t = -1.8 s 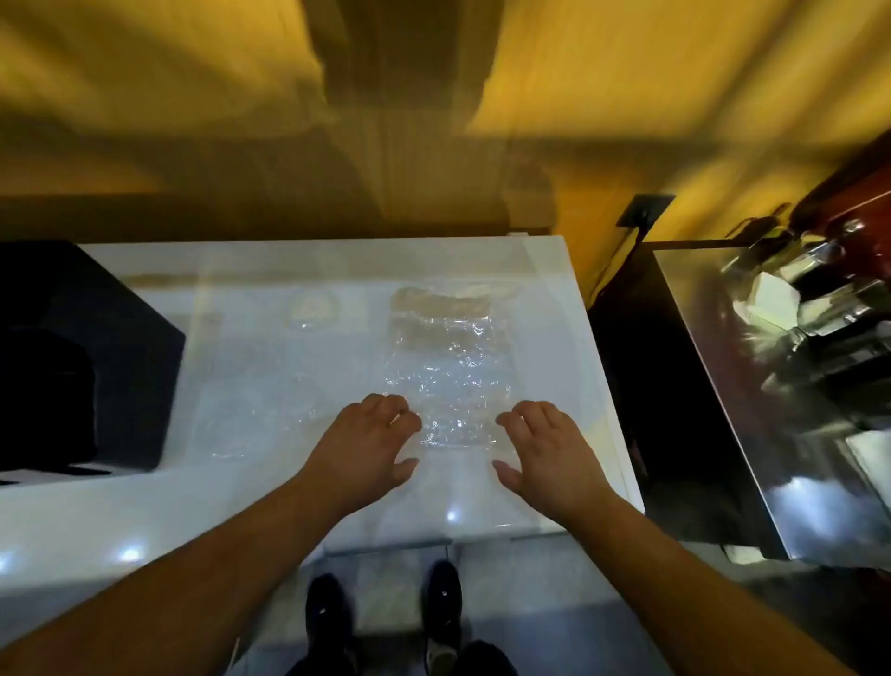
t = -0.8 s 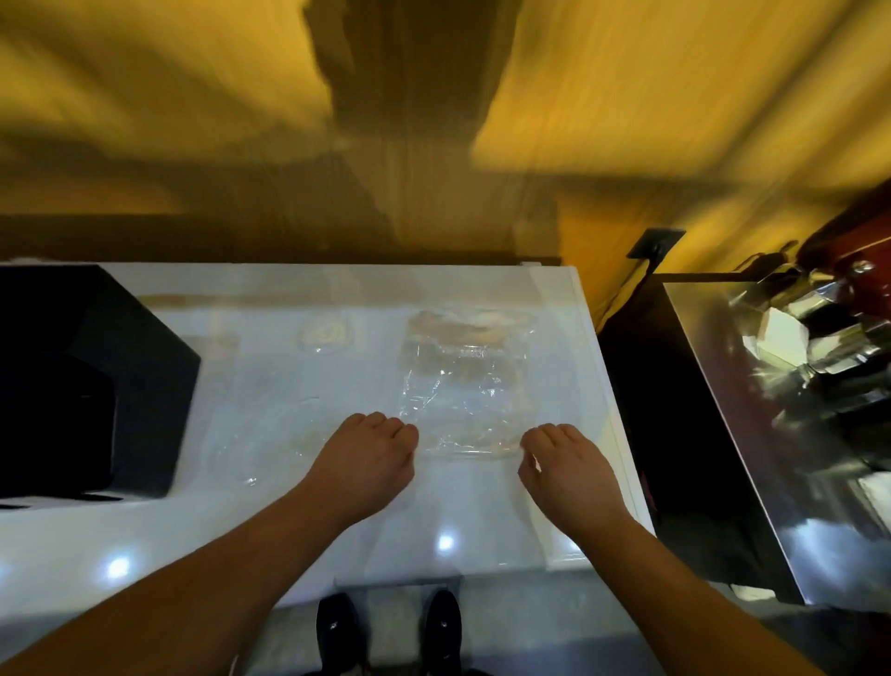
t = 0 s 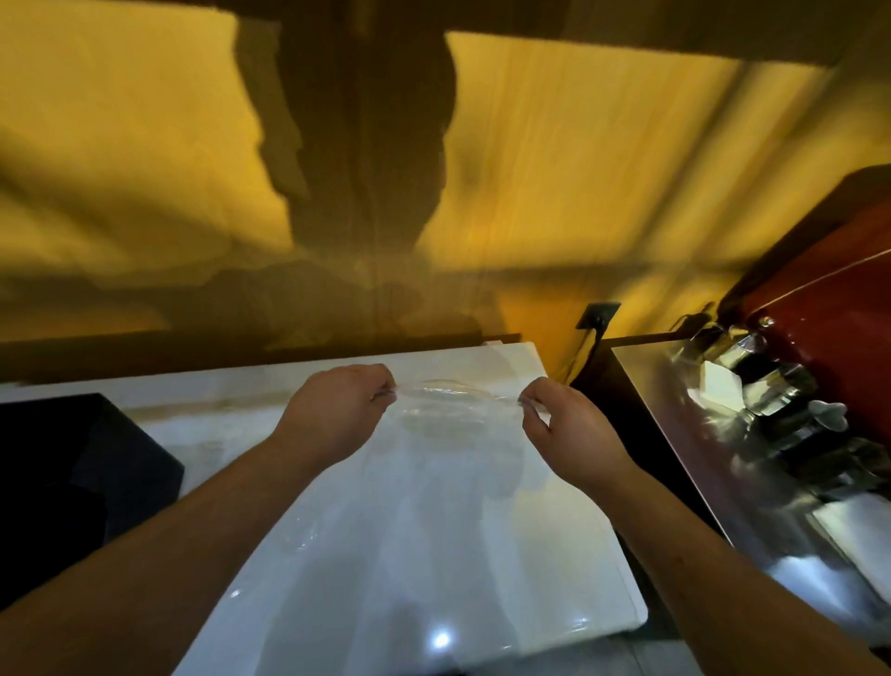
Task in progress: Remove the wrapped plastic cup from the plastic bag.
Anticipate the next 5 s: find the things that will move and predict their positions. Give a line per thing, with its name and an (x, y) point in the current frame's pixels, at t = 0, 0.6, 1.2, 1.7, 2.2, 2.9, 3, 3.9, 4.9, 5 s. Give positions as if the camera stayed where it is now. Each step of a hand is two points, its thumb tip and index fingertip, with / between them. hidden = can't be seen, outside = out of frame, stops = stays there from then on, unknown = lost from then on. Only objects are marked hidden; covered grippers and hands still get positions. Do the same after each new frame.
clear plastic bag: (457, 407) (457, 451) (471, 479) (487, 477) (475, 455) (475, 448) (470, 448) (462, 431) (448, 436) (448, 440)
stack of clear plastic cup lids: (451, 410) (444, 491) (465, 499) (466, 500) (459, 490) (460, 488) (458, 488) (459, 480) (451, 475) (446, 475)
left hand: (392, 385)/(390, 387) (393, 394)/(391, 396) (517, 443)/(514, 407) (530, 410)/(517, 401) (508, 369)/(502, 371) (472, 392)/(460, 398) (464, 380)/(454, 387) (418, 374)/(414, 376) (449, 351)/(439, 367) (451, 362)/(443, 376)
right hand: (524, 403)/(519, 399) (523, 412)/(528, 399) (521, 415)/(520, 420) (530, 413)/(527, 426) (525, 410)/(526, 410) (515, 431)/(517, 437) (517, 431)/(523, 440) (536, 437)/(524, 431) (501, 385)/(503, 430) (485, 374)/(480, 433)

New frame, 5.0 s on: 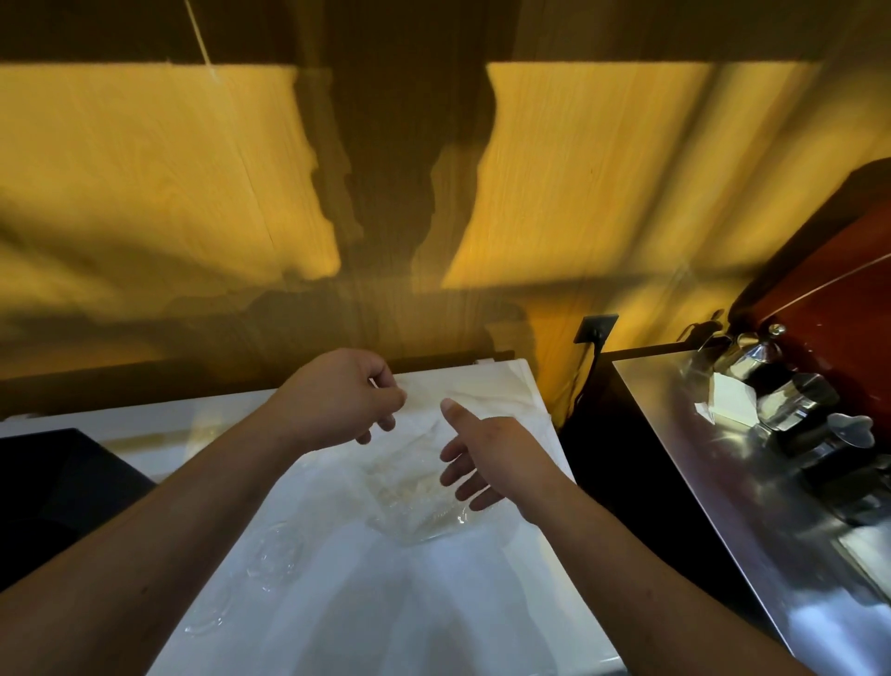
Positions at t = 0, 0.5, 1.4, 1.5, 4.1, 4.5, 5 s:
clear plastic bag: (415, 467) (436, 466) (418, 434) (425, 430) (453, 457) (449, 447) (390, 448)
stack of clear plastic cup lids: (420, 502) (432, 500) (417, 487) (423, 481) (433, 473) (408, 438) (396, 420)
left hand: (404, 388)/(395, 403) (408, 400)/(398, 417) (359, 381)/(353, 402) (357, 373)/(348, 398) (375, 434)/(371, 455) (383, 448)/(397, 456) (345, 457)/(355, 453)
right hand: (442, 400)/(441, 460) (434, 406)/(434, 428) (469, 384)/(478, 403) (492, 380)/(506, 400) (429, 457)/(425, 437) (416, 451)/(398, 415) (411, 449)/(373, 404)

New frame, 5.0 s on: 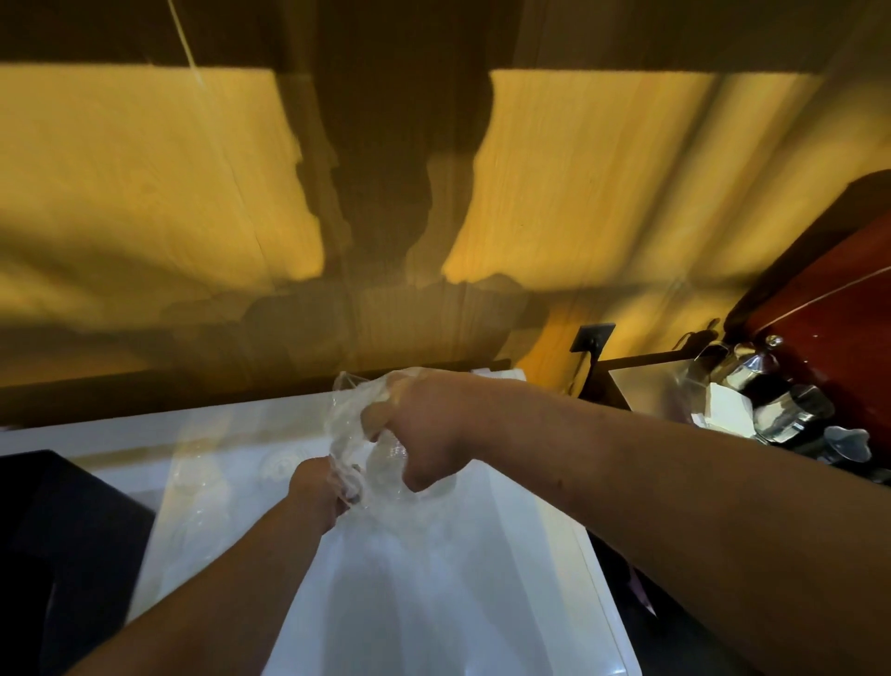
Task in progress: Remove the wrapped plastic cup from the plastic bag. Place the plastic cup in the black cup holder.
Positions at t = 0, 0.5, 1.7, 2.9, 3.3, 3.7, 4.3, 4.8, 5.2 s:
clear plastic bag: (383, 467) (359, 431) (357, 453) (435, 436) stops
stack of clear plastic cup lids: (390, 443) (436, 355) (416, 390) (148, 447) (92, 495) outside outside outside outside
left hand: (337, 475)/(347, 470) (315, 470)/(324, 471) (304, 452)/(281, 445) (131, 509)/(112, 399) (76, 548)/(30, 444) outside outside outside outside
right hand: (405, 474)/(365, 426) (447, 374)/(417, 317) (412, 377)/(412, 373) (182, 422)/(149, 435) (145, 457)/(159, 415) (42, 468)/outside outside outside outside

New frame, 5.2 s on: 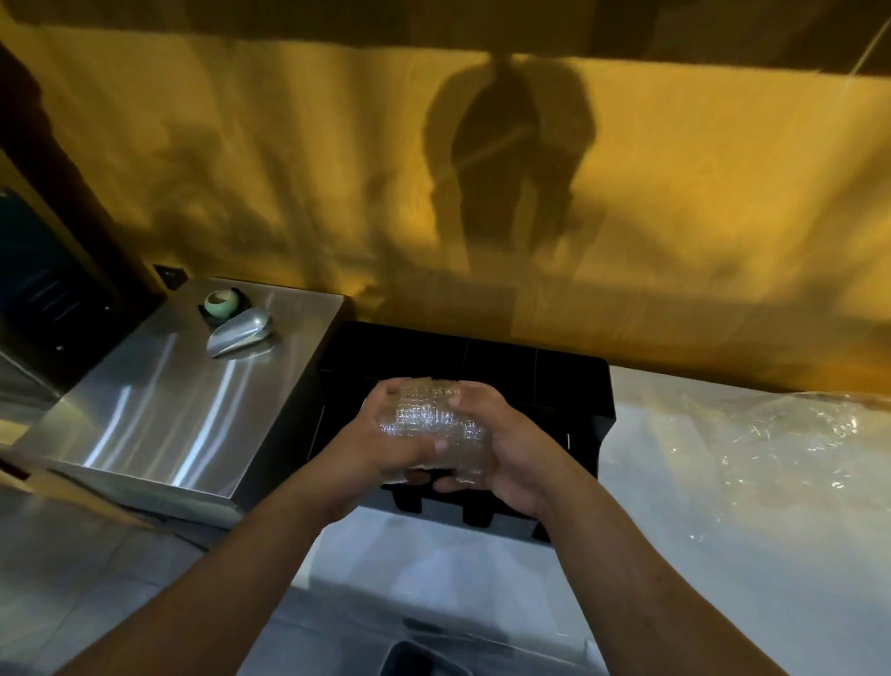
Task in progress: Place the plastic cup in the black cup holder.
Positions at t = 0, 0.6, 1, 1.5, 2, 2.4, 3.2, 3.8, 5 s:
stack of clear plastic cup lids: (434, 428) (365, 397) (369, 397) (364, 400) (353, 396) (341, 394) (328, 398) (338, 391) (308, 387)
left hand: (449, 455)/(428, 390) (367, 397)/(378, 357) (372, 401)/(374, 360) (365, 410)/(372, 364) (351, 408)/(358, 360) (339, 413)/(351, 357) (318, 417)/(328, 367) (336, 411)/(340, 356) (307, 407)/(305, 353)
right hand: (446, 400)/(442, 394) (368, 371)/(385, 367) (372, 372)/(383, 369) (372, 370)/(389, 368) (359, 383)/(381, 371) (344, 384)/(365, 368) (333, 389)/(355, 368) (340, 388)/(363, 367) (314, 395)/(346, 367)

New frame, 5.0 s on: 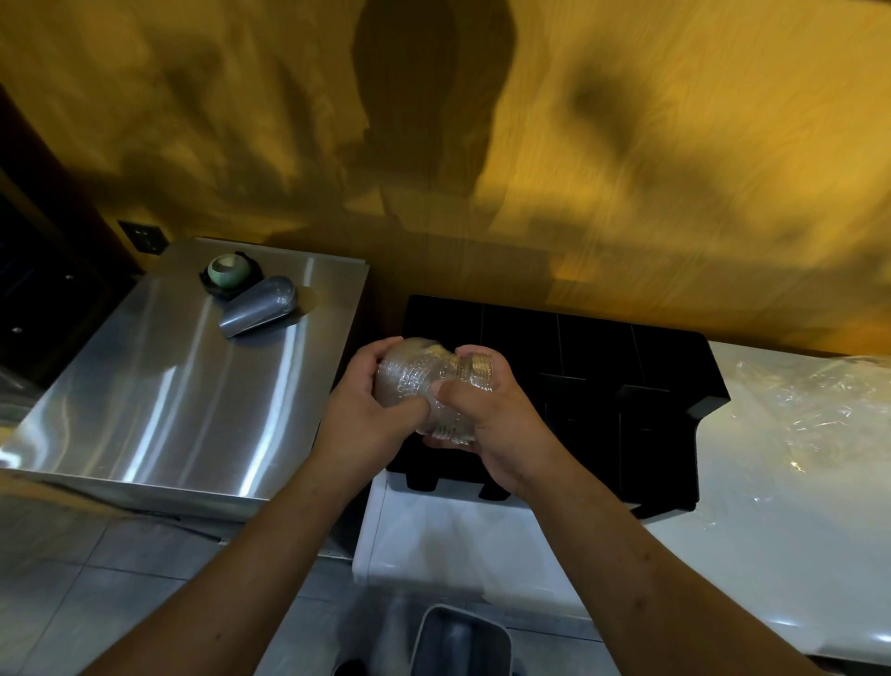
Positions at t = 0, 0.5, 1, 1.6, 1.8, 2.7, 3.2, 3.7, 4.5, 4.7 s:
stack of clear plastic cup lids: (418, 381) (408, 379) (399, 372) (393, 368) (390, 359) (340, 383) (339, 392) (346, 399) (419, 419) (427, 420)
short stack of clear plastic cup lids: (471, 390) (458, 395) (462, 396) (460, 393) (457, 400) (411, 431) (408, 435) (414, 462) hidden hidden
left hand: (427, 407)/(409, 340) (430, 396)/(411, 356) (406, 377)/(390, 348) (400, 369)/(382, 341) (396, 358)/(375, 329) (343, 380)/(320, 352) (343, 387)/(322, 358) (352, 395)/(333, 368) (420, 413)/(416, 392) (423, 411)/(423, 402)
right hand: (432, 391)/(450, 354) (426, 391)/(443, 356) (432, 395)/(448, 355) (429, 426)/(452, 355) (428, 439)/(449, 361) (418, 468)/(411, 393) (417, 463)/(408, 391) (414, 475)/(425, 436) (424, 408)/(435, 382) (433, 411)/(437, 384)

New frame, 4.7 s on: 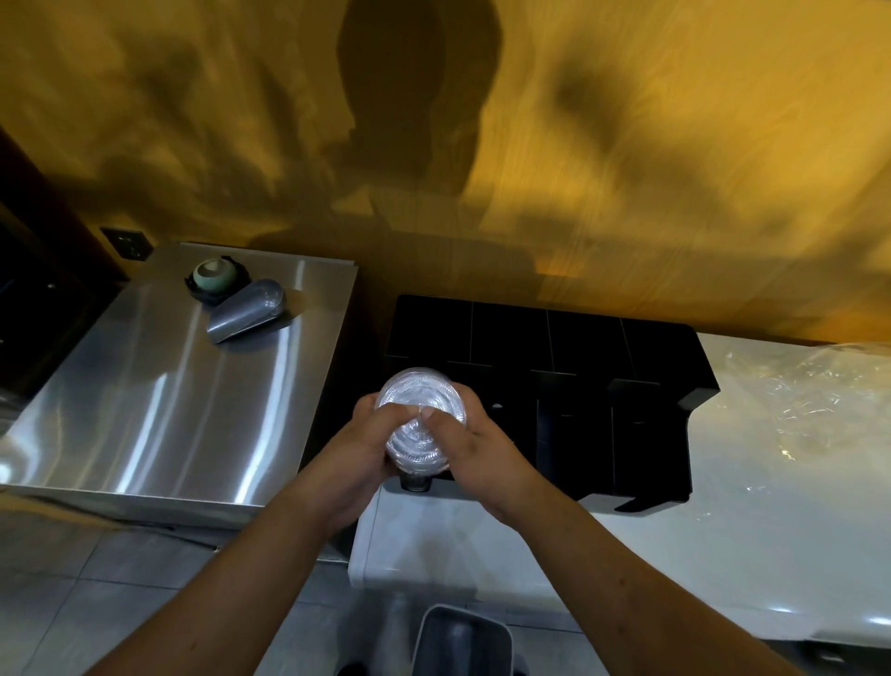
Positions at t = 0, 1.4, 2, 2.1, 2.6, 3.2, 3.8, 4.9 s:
left hand: (414, 410)/(414, 402) (421, 440)/(399, 394) (410, 445)/(404, 403) (409, 442)/(405, 400) (423, 472)/(404, 392) (426, 472)/(415, 385) (420, 478)/(419, 383) (404, 468)/(396, 440)
right hand: (424, 411)/(428, 383) (429, 434)/(442, 381) (422, 443)/(433, 395) (419, 440)/(431, 393) (421, 434)/(437, 389) (413, 419)/(439, 389) (414, 419)/(437, 393) (433, 463)/(437, 434)

